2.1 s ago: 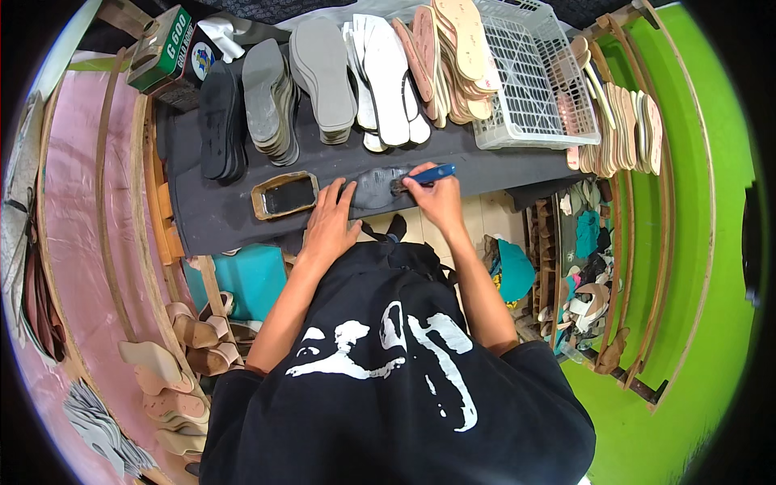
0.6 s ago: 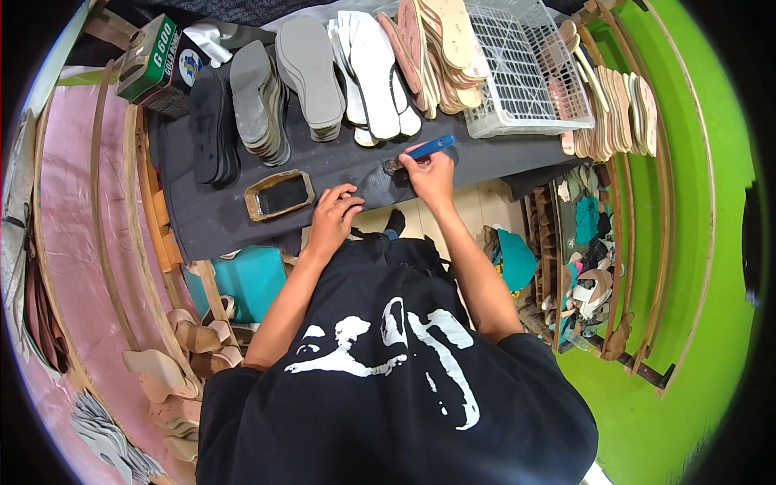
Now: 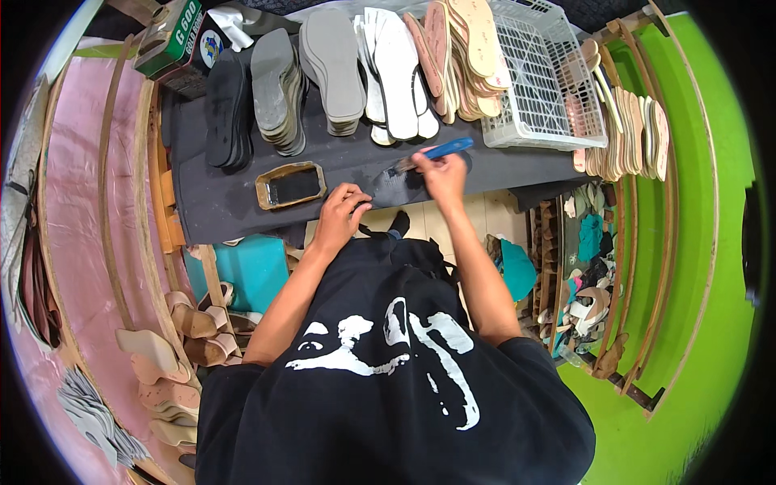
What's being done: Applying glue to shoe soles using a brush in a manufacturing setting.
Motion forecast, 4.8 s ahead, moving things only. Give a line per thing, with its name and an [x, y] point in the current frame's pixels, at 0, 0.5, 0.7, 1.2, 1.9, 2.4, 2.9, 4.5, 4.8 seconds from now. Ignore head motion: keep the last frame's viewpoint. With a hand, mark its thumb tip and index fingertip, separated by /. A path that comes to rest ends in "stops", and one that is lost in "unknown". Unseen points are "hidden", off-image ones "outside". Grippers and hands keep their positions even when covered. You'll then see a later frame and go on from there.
blue-handled glue brush: [432, 154] [418, 157] [419, 158] [387, 175] [400, 169] [403, 172] [407, 173] [417, 169] [385, 201]
left hand: [367, 206]/[366, 197] [364, 204]/[357, 200] [359, 207]/[350, 204] [357, 217]/[345, 210] [358, 215]/[346, 208] [357, 215]/[347, 208] [357, 214]/[350, 206] [360, 208]/[358, 192] [362, 209]/[359, 192]
right hand: [416, 153]/[420, 152] [404, 158]/[408, 156] [401, 162]/[405, 160] [374, 183]/[379, 179] [380, 179]/[384, 176] [383, 183]/[385, 179] [387, 186]/[390, 182] [403, 178]/[404, 172] [396, 198]/[393, 188]

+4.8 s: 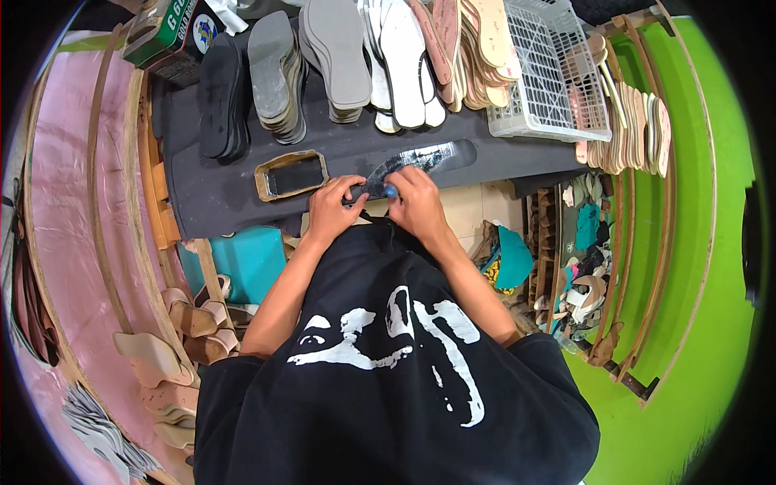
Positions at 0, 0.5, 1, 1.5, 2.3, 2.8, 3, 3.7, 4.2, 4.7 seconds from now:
blue-handled glue brush: [389, 190] [425, 196] [446, 181] [444, 177] [396, 193] [395, 178] [470, 148] [483, 151] [476, 157] [497, 145]
right hand: [400, 187]/[398, 177] [419, 191]/[420, 183] [436, 182]/[437, 172] [433, 183]/[434, 170] [392, 200]/[392, 188] [402, 172]/[405, 163] [462, 147]/[466, 140] [476, 151]/[479, 145] [475, 155]/[477, 149] [493, 145]/[496, 140]

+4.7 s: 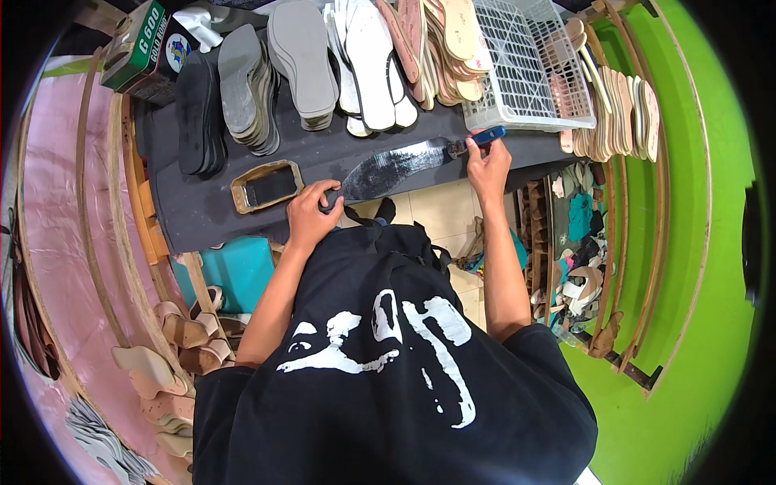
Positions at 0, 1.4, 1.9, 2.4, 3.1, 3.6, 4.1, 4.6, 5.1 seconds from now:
blue-handled glue brush: [475, 141] [470, 129] [467, 130] [469, 134] [449, 125] [418, 150] [444, 151] [470, 141] [477, 143]
right hand: [471, 140]/[474, 135] [465, 129]/[469, 124] [459, 128]/[464, 124] [458, 133]/[463, 128] [445, 125]/[450, 119] [419, 148]/[421, 141] [442, 148]/[447, 141] [461, 141]/[466, 136] [471, 144]/[474, 137]

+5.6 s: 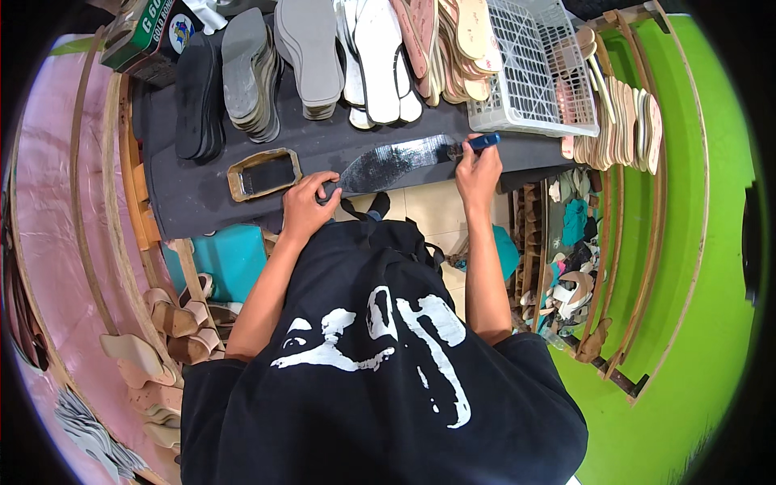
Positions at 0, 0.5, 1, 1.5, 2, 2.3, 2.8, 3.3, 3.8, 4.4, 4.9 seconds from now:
blue-handled glue brush: [475, 144] [465, 133] [451, 146] [440, 157] [426, 156] [466, 140] [474, 138] [439, 157] [419, 164] [381, 180] [403, 189]
right hand: [467, 143]/[471, 138] [454, 132]/[459, 128] [439, 148]/[442, 142] [431, 159]/[435, 152] [421, 159]/[423, 151] [458, 146]/[459, 134] [459, 137]/[462, 132] [431, 159]/[435, 153] [418, 167]/[420, 157] [381, 181]/[382, 174] [411, 187]/[405, 172]

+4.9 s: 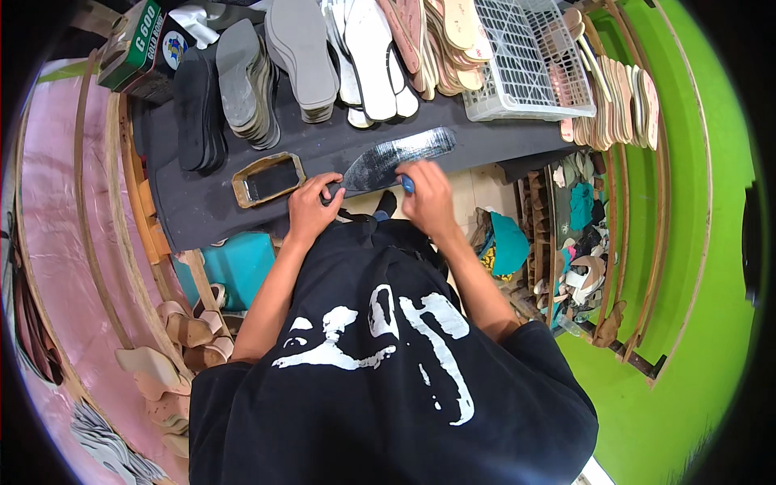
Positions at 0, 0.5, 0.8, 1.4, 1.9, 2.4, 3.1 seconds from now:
blue-handled glue brush: [407, 184] [403, 180] [462, 141] [389, 148] [360, 165] [366, 173] [397, 187]
left hand: [342, 192]/[339, 177] [341, 191]/[338, 177] [341, 192]/[339, 177] [341, 193]/[338, 182] [337, 199]/[337, 192] [337, 201]/[338, 194] [340, 205]/[346, 186]
right hand: [415, 182]/[407, 167] [404, 176]/[402, 166] [450, 140]/[454, 135] [381, 156]/[382, 146] [354, 173]/[355, 165] [357, 182]/[359, 173] [391, 185]/[393, 179]

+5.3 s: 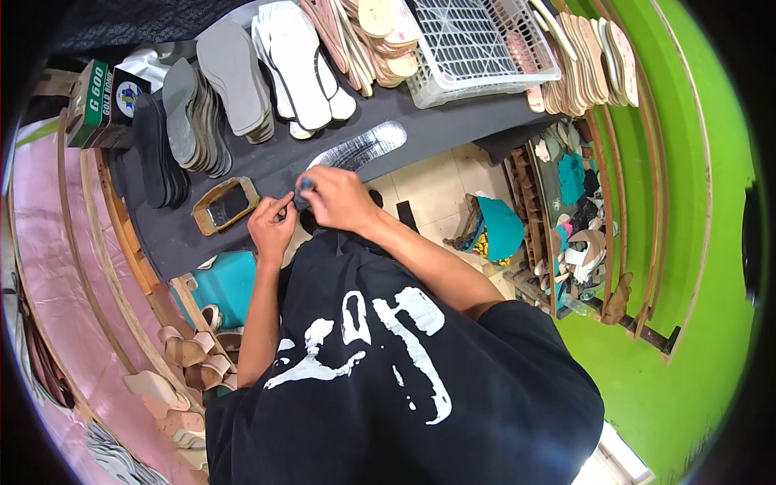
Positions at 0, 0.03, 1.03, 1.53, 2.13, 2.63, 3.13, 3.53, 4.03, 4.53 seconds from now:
blue-handled glue brush: [304, 187] [315, 174] [330, 181] [380, 147] [379, 160] [392, 141] [402, 132] [346, 158] [324, 166] [331, 164]
right hand: [317, 188]/[310, 177] [320, 181]/[316, 170] [344, 176]/[334, 163] [385, 157]/[376, 141] [384, 165]/[373, 152] [391, 147]/[386, 135] [382, 139]/[384, 130] [341, 159]/[344, 155] [321, 169]/[323, 161] [332, 163]/[331, 160]

